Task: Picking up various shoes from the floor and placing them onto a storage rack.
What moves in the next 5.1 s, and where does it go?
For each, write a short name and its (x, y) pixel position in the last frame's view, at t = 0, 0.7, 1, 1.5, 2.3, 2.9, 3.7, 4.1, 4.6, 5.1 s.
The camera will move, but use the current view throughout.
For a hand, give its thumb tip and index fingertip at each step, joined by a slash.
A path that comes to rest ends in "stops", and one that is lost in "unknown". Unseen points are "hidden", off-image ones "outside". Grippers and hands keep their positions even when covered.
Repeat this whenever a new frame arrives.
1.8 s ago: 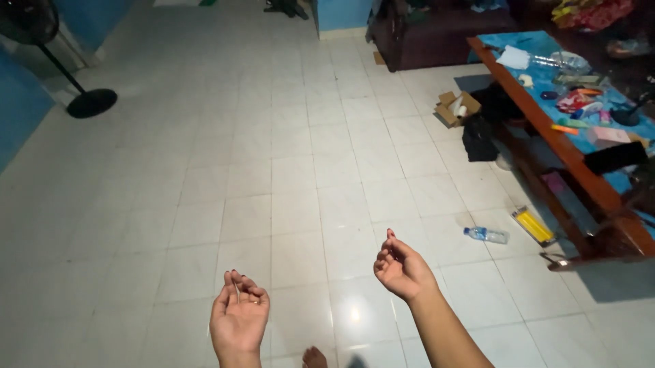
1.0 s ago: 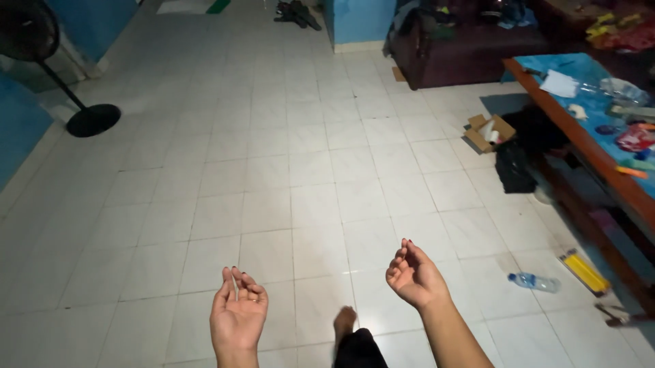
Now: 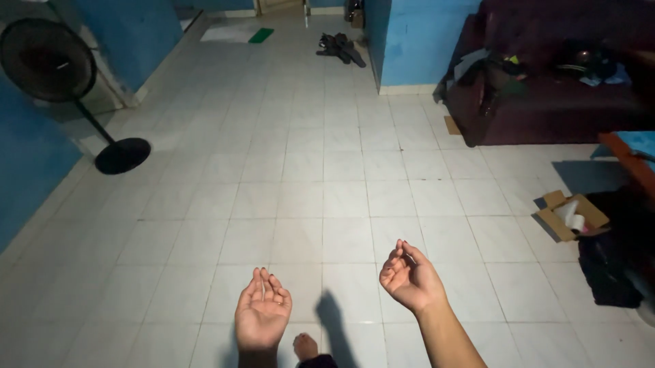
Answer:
left hand: (254, 282)/(257, 269) (215, 166)/(218, 163) (212, 146)/(216, 141) (211, 99)/(215, 94) (219, 60)/(223, 57) (203, 23)/(204, 19) outside outside outside outside
right hand: (404, 244)/(402, 244) (346, 157)/(343, 156) (337, 126)/(335, 125) (322, 73)/(320, 71) (307, 39)/(306, 38) (275, 19)/(275, 17) outside outside outside outside

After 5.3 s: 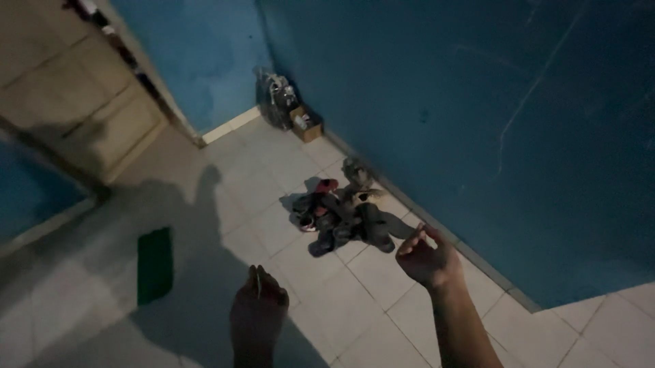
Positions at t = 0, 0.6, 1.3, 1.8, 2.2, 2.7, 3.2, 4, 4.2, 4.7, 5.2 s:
beige chunky sneaker: (367, 195) (367, 195) (367, 195) (367, 195) (367, 195) (367, 195) (367, 195) (367, 195) (367, 195) (367, 195) (388, 207)
left hand: (248, 279)/(254, 267) (272, 172)/(280, 168) (311, 107)/(319, 105) (309, 90)/(316, 89) (319, 71)/(327, 70) (332, 64)/(340, 63) (336, 64)/(344, 63) (317, 109)/(325, 110) (318, 128)/(326, 131) (314, 179)/(323, 180) (311, 208)/(318, 206)
right hand: (426, 228)/(422, 227) (406, 169)/(399, 169) (415, 131)/(409, 128) (407, 111)/(401, 110) (406, 106)/(400, 105) (404, 101)/(400, 100) (409, 102)/(405, 99) (385, 148)/(379, 145) (381, 167)/(377, 164) (371, 213)/(365, 209) (382, 222)/(382, 213)

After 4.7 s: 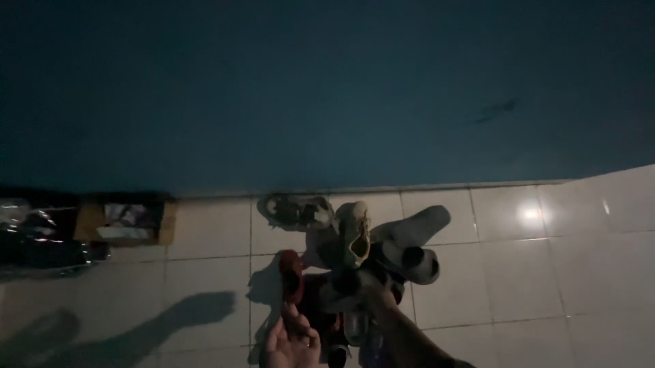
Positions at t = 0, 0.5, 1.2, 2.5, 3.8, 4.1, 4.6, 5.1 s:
beige chunky sneaker: (354, 234) (362, 231) (338, 238) (637, 345) hidden hidden hidden hidden
left hand: (279, 325)/(287, 307) (285, 330)/(289, 315) (289, 308)/(287, 302) (477, 288)/(466, 221) unknown
right hand: (379, 277)/(364, 276) (370, 253)/(365, 245) (361, 277)/(362, 265) outside outside unknown

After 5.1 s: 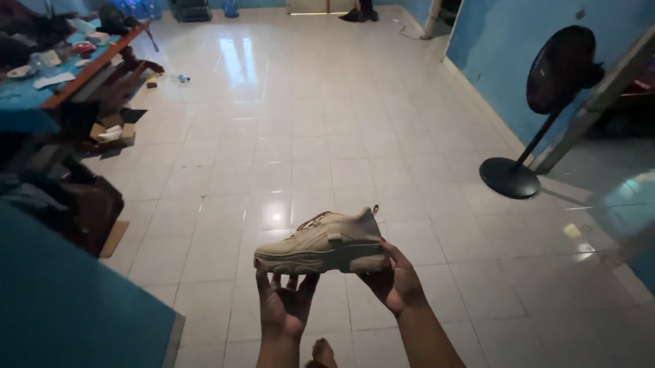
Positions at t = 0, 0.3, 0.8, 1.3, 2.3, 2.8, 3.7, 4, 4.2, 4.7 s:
beige chunky sneaker: (323, 245) (324, 196) (326, 144) (327, 112) (326, 62) (319, 44) (317, 18) (312, 11) (309, 7) outside
left hand: (266, 264)/(286, 253) (271, 203)/(288, 204) (283, 142)/(298, 152) (292, 110)/(303, 122) (297, 57)/(307, 71) (293, 39)/(302, 53) (297, 14)/(303, 26) (294, 7)/(299, 19) (291, 3)/(296, 13) outside/(288, 1)
right hand: (385, 241)/(367, 236) (375, 193)/(360, 191) (367, 144)/(356, 144) (361, 111)/(351, 112) (351, 60)/(344, 63) (341, 42)/(336, 45) (335, 15)/(331, 18) (329, 9)/(326, 12) (325, 4)/(321, 8) outside

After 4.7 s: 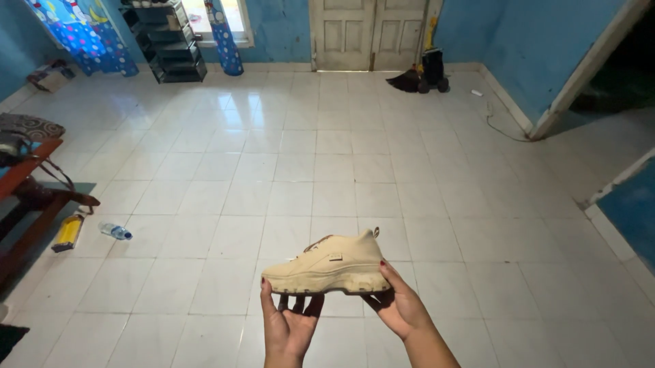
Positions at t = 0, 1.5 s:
beige chunky sneaker: (329, 268) (264, 122)
left hand: (266, 281)/(287, 277) (229, 127)/(241, 132)
right hand: (385, 264)/(371, 256) (299, 112)/(292, 117)

